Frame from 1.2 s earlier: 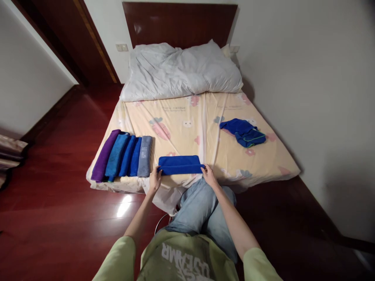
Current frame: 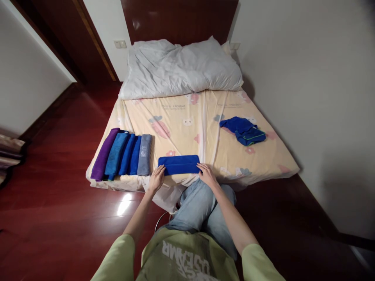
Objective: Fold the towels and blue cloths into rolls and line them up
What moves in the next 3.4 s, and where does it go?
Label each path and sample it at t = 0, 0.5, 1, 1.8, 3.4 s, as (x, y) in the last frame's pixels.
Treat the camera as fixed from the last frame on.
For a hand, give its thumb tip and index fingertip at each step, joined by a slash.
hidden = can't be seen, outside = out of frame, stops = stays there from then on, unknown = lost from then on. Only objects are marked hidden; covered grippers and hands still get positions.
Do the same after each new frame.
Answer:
royal blue cloth: (179, 165) (180, 164) (181, 160) (180, 158) (130, 153)
left hand: (163, 173)/(167, 167) (161, 174)/(166, 165) (160, 162)/(161, 155) (160, 155)/(161, 151) (128, 175)/(133, 167)
right hand: (201, 171)/(195, 165) (201, 171)/(195, 163) (199, 160)/(199, 159) (198, 156)/(198, 155) (143, 138)/(134, 135)

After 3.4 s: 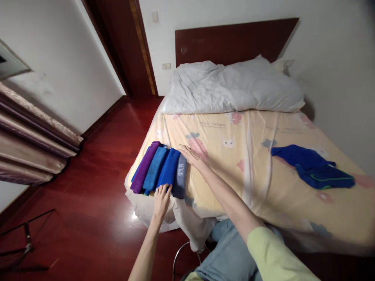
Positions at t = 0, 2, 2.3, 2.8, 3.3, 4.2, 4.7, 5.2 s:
blue towel with green trim: (324, 175) (314, 196) (294, 213) outside outside (306, 254) (307, 249) (287, 243)
left hand: (167, 194)/(173, 185) (261, 261)/(270, 269) (254, 242)/(256, 230) (268, 280)/(281, 272) (268, 278)/(273, 273) (260, 241)/(256, 239) (276, 277)/(286, 256) (232, 246)/(238, 239)
right hand: (185, 155)/(177, 151) (314, 217)/(304, 213) (277, 233)/(270, 229) outside outside (334, 276)/(318, 257) (278, 276)/(275, 275) (277, 278)/(275, 278)

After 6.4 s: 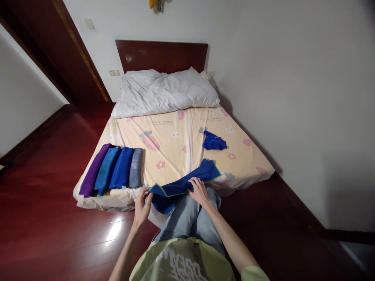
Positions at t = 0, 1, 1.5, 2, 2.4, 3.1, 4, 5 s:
blue towel with green trim: (182, 185) (165, 188) (157, 190) (183, 161) (188, 155) (187, 161) (186, 144) (186, 163)
left hand: (152, 192)/(152, 189) (136, 192)/(137, 192) (107, 178)/(113, 179) (115, 138)/(115, 141) (123, 138)/(125, 137) (120, 139)/(122, 138) (129, 116)/(129, 118) (146, 186)/(149, 188)
right hand: (190, 188)/(187, 182) (193, 186)/(188, 183) (211, 169)/(206, 167) (238, 142)/(239, 142) (250, 140)/(250, 140) (253, 141)/(253, 140) (244, 117)/(241, 116) (226, 181)/(224, 182)

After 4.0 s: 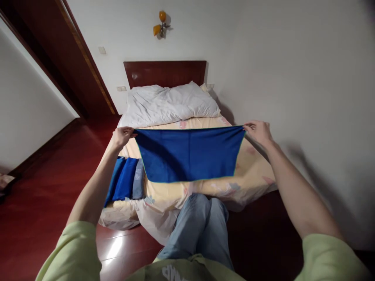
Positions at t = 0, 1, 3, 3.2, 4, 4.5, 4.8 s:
blue towel with green trim: (189, 154) (190, 173) stops
left hand: (135, 129)/(134, 130) (149, 197)/(152, 199) (183, 183)/(184, 175) (184, 188)/(183, 179) (172, 249)/(177, 246) unknown
right hand: (244, 127)/(242, 126) (232, 192)/(229, 193) (216, 185)/(218, 180) (204, 202)/(203, 196) (193, 193)/(193, 197) stops

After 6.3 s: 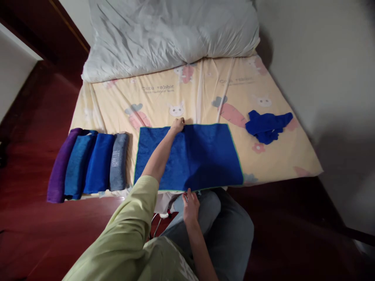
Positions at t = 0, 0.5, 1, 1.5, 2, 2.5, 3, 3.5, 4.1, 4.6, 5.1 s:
blue towel with green trim: (187, 157) (188, 155) (188, 157) (186, 156) (180, 156) (183, 127) (176, 124) (178, 137) (175, 178) (178, 109) (178, 153)
left hand: (184, 124)/(185, 122) (183, 123)/(185, 122) (183, 121)/(185, 119) (179, 116)/(184, 115) (154, 100)/(162, 95) (47, 86)/(59, 82) outside outside (66, 167)/(73, 160) (80, 109)/(94, 104) (140, 182)/(146, 178)
right hand: (190, 189)/(188, 193) (190, 186)/(188, 190) (191, 191)/(197, 195) (189, 193)/(193, 190) (215, 200)/(219, 189) (326, 141)/(318, 123) outside outside (280, 190)/(271, 165) (262, 118)/(261, 114) (215, 179)/(210, 179)

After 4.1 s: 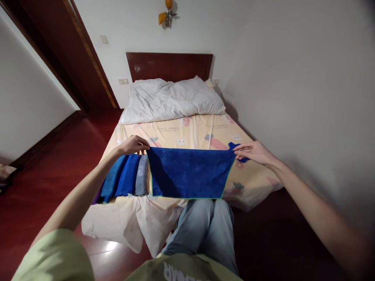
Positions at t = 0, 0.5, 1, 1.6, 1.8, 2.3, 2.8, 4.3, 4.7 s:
blue towel with green trim: (190, 173) (189, 135) (186, 168) (186, 169) (187, 169) (187, 173) (187, 172) (187, 169) (187, 169)
left hand: (151, 149)/(149, 149) (152, 130)/(156, 129) (158, 189)/(162, 187) (158, 189)/(161, 188) (162, 186)/(166, 184) (161, 190)/(167, 186) (159, 190)/(165, 183) (161, 180)/(159, 180) (163, 182)/(161, 180)
right hand: (233, 152)/(233, 151) (226, 135)/(226, 134) (215, 186)/(212, 186) (214, 186)/(208, 182) (214, 185)/(207, 181) (217, 189)/(209, 185) (217, 190)/(210, 183) (213, 178)/(213, 182) (216, 178)/(217, 176)

